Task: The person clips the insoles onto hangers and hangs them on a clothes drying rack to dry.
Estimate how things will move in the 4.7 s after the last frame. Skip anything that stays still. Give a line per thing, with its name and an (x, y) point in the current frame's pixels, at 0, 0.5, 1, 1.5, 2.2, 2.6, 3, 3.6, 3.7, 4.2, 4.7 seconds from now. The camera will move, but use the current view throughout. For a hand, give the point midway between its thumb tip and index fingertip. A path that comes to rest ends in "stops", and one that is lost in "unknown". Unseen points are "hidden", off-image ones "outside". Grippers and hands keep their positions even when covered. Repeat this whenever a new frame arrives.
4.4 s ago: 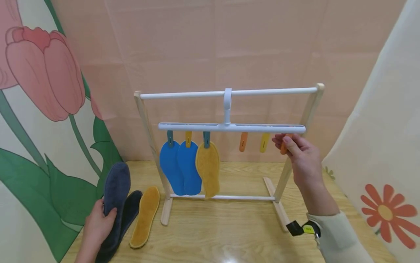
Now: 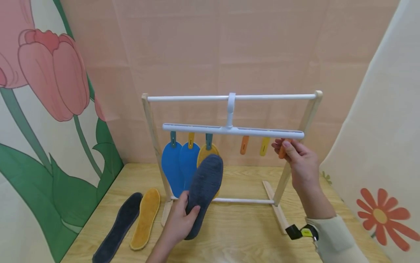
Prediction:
dark navy insole: (203, 195) (210, 196) (224, 194) (229, 193) (242, 192) (244, 192) (249, 192) (252, 192) (253, 192) stops
left hand: (209, 199) (217, 200) (229, 200) (233, 198) (244, 199) (247, 198) (251, 197) (256, 197) (256, 197) stops

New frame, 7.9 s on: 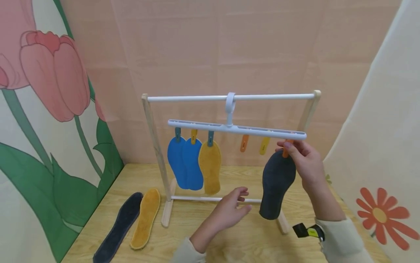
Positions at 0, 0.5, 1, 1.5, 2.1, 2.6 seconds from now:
dark navy insole: (278, 183) (281, 183) (284, 181) (283, 173) (285, 182) (285, 182)
left hand: (261, 197) (234, 197) (201, 200) (174, 204) (145, 204) (133, 208)
right hand: (293, 141) (295, 141) (296, 139) (301, 140) (298, 145) (284, 144)

